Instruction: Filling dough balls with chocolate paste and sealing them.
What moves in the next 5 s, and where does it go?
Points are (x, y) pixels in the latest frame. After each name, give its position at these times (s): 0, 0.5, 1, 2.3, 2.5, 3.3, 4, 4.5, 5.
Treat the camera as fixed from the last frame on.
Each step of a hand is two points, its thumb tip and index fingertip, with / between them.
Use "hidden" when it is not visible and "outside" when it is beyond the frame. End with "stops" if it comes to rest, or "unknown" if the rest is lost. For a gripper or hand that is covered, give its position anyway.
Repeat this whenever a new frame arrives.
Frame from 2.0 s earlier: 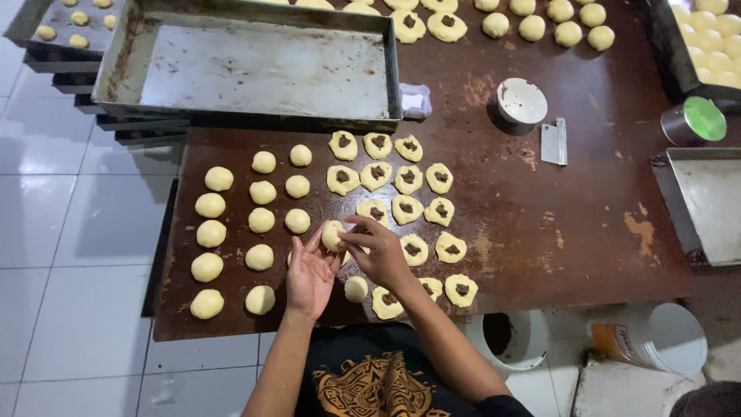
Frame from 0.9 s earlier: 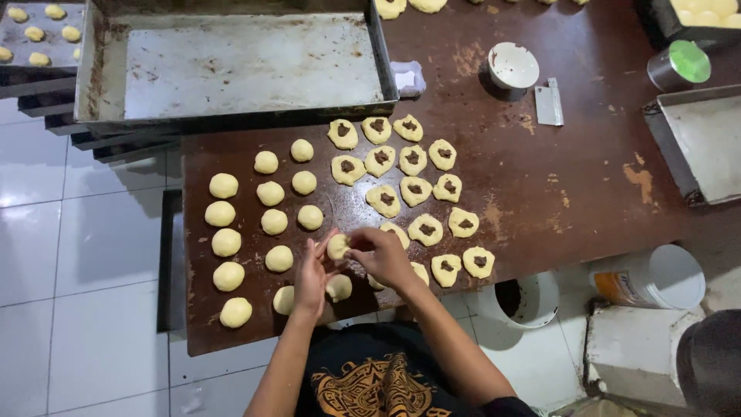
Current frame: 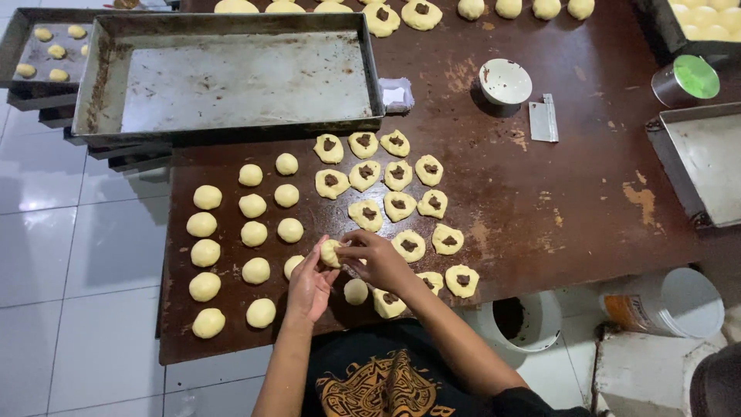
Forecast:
chocolate-filled dough ball: (331, 253) (336, 255) (332, 249) (336, 227) (337, 225) (321, 226) stops
dough piece with chocolate filling: (331, 183) (331, 183) (331, 183) (331, 183) (331, 183) (334, 184) (335, 237) (343, 236) (334, 235)
left hand: (317, 247)/(322, 236) (326, 253)/(328, 242) (330, 252)/(326, 234) (345, 232)/(327, 205) (330, 240)/(320, 216) (347, 242)/(330, 222) (305, 234)/(331, 231) (324, 233)/(320, 219) (309, 238)/(313, 226)
right hand: (346, 259)/(338, 252) (344, 261)/(342, 256) (342, 255)/(343, 251) (358, 224)/(352, 213) (338, 239)/(334, 214) (334, 183)/(341, 181) (340, 246)/(342, 232) (351, 231)/(348, 221) (345, 247)/(344, 242)

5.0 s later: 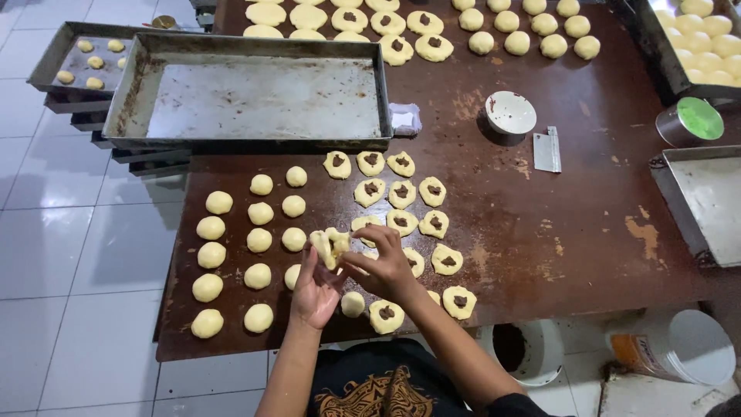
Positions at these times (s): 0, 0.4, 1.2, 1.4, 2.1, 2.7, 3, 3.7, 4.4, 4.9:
dough piece with chocolate filling: (330, 246) (349, 254) (355, 254) (364, 262) (306, 245) (298, 240) (312, 241) (327, 236) (325, 236) (329, 213)
left hand: (310, 250)/(315, 239) (336, 253)/(346, 231) (323, 257)/(340, 249) (335, 255)/(359, 243) (280, 237)/(302, 220) (281, 234)/(297, 217) (302, 236)/(316, 221) (313, 235)/(317, 218) (317, 234)/(319, 224) (337, 224)/(325, 201)
right hand: (342, 260)/(341, 254) (354, 249)/(355, 242) (368, 262)/(362, 251) (364, 263)/(363, 247) (319, 252)/(319, 246) (311, 249)/(311, 241) (319, 249)/(318, 244) (337, 241)/(339, 233) (336, 239)/(335, 233) (367, 208)/(365, 202)

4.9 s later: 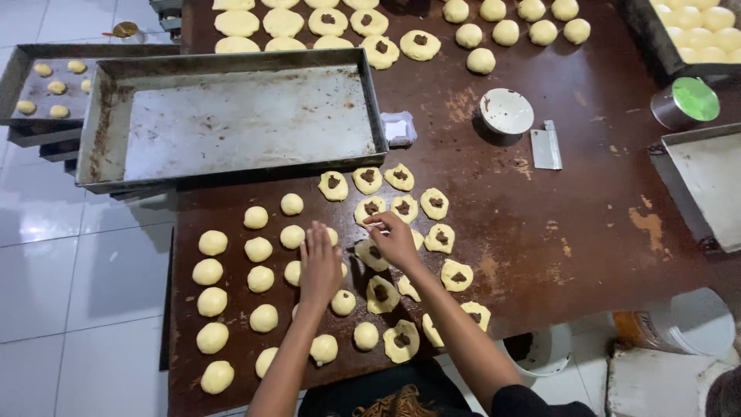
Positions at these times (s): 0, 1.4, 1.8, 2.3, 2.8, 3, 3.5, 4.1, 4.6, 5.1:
dough piece with chocolate filling: (332, 185) (343, 261) (348, 271) (333, 277) (334, 279) (335, 285) (340, 284) (340, 282) (337, 283) (332, 289)
left hand: (338, 248)/(323, 224) (316, 259)/(333, 253) (332, 280)/(333, 259) (319, 275)/(317, 260) (315, 280)/(327, 271) (303, 278)/(333, 261) (302, 280)/(331, 261) (304, 286)/(329, 259) (305, 287)/(326, 258) (296, 282)/(324, 264)
right hand: (369, 229)/(366, 223) (355, 264)/(351, 250) (356, 267)/(355, 258) (348, 287)/(345, 285) (342, 288)/(336, 269) (344, 290)/(343, 283) (348, 285)/(347, 281) (348, 282)/(348, 277) (346, 282)/(344, 278) (348, 286)/(343, 284)

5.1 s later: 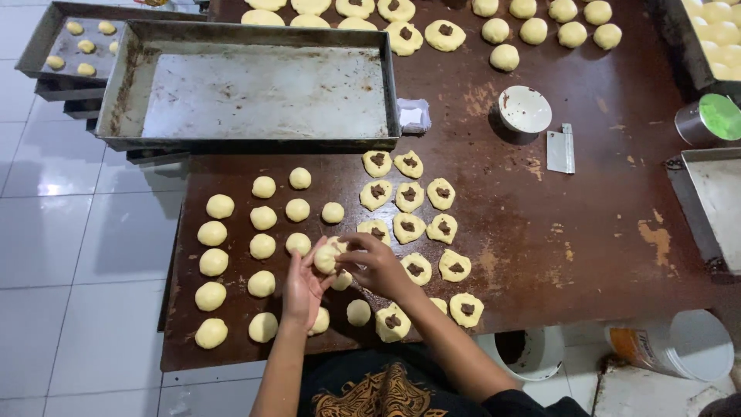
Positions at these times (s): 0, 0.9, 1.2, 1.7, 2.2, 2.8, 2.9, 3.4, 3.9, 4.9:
dough piece with chocolate filling: (326, 257) (327, 257) (332, 259) (331, 253) (332, 242) (332, 235) (332, 235) (332, 188) (331, 188) (332, 174)
left hand: (292, 248)/(322, 236) (290, 250)/(317, 240) (300, 248)/(331, 238) (289, 249)/(323, 237) (288, 252)/(318, 234) (309, 241)/(322, 227) (311, 237)/(325, 225) (339, 196)/(328, 172) (339, 200)/(331, 179) (332, 312)/(328, 297)
right hand: (342, 259)/(338, 256) (338, 261)/(336, 256) (340, 264)/(340, 260) (345, 260)/(340, 255) (345, 250)/(342, 240) (342, 245)/(339, 237) (343, 242)/(342, 229) (367, 214)/(364, 202) (404, 234)/(400, 228) (388, 324)/(401, 324)

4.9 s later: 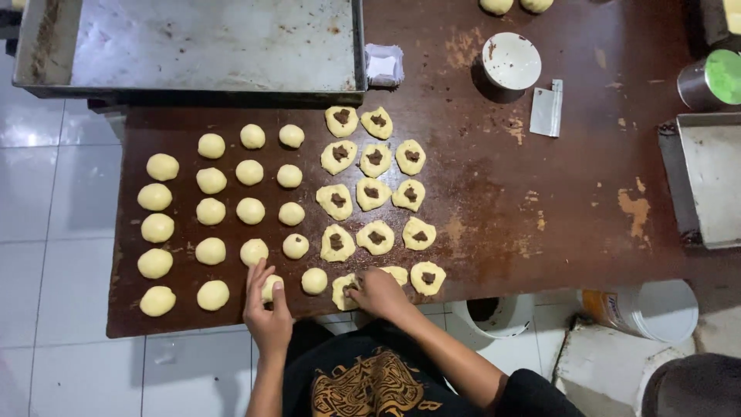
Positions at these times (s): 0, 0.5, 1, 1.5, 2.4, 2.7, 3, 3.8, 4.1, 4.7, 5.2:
dough piece with chocolate filling: (345, 292) (350, 283) (338, 289) (353, 250) (353, 259) (323, 243) (312, 260) (302, 249) (312, 254) (315, 259) (318, 257)
left hand: (280, 286)/(276, 270) (311, 283)/(321, 290) (308, 262)/(345, 270) (319, 251)/(325, 233) (335, 252)/(348, 223) (299, 235)/(319, 227) (289, 236)/(328, 213) (269, 249)/(298, 222) (286, 263)/(314, 225) (269, 257)/(302, 221) (286, 251)/(312, 228)
right hand: (348, 293)/(363, 293) (354, 294)/(363, 272) (339, 293)/(353, 276) (358, 254)/(360, 238) (354, 252)/(358, 245) (337, 253)/(333, 242) (323, 264)/(325, 255) (312, 254)/(314, 243) (326, 254)/(329, 243) (329, 256)/(328, 252) (334, 249)/(333, 245)

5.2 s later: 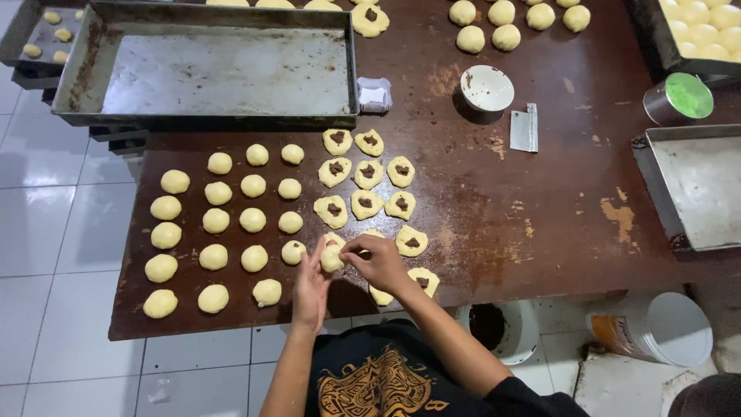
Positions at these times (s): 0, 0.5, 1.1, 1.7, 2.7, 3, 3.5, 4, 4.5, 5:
dough piece with chocolate filling: (331, 257) (327, 254) (323, 251) (323, 256) (338, 267) (336, 274) (346, 280) (350, 285) (355, 284) (360, 279)
left hand: (302, 251)/(324, 236) (305, 248)/(327, 232) (282, 249)/(317, 234) (287, 250)/(317, 241) (305, 264)/(332, 249) (305, 267)/(333, 253) (328, 281)/(340, 264) (319, 292)/(326, 286) (298, 298)/(300, 294) (295, 302)/(299, 297)
right hand: (345, 255)/(345, 252) (340, 260)/(334, 256) (331, 260)/(329, 251) (337, 264)/(333, 256) (351, 274)/(349, 266) (344, 282)/(344, 273) (338, 301)/(339, 266) (347, 305)/(346, 268) (356, 272)/(357, 270) (339, 306)/(330, 296)

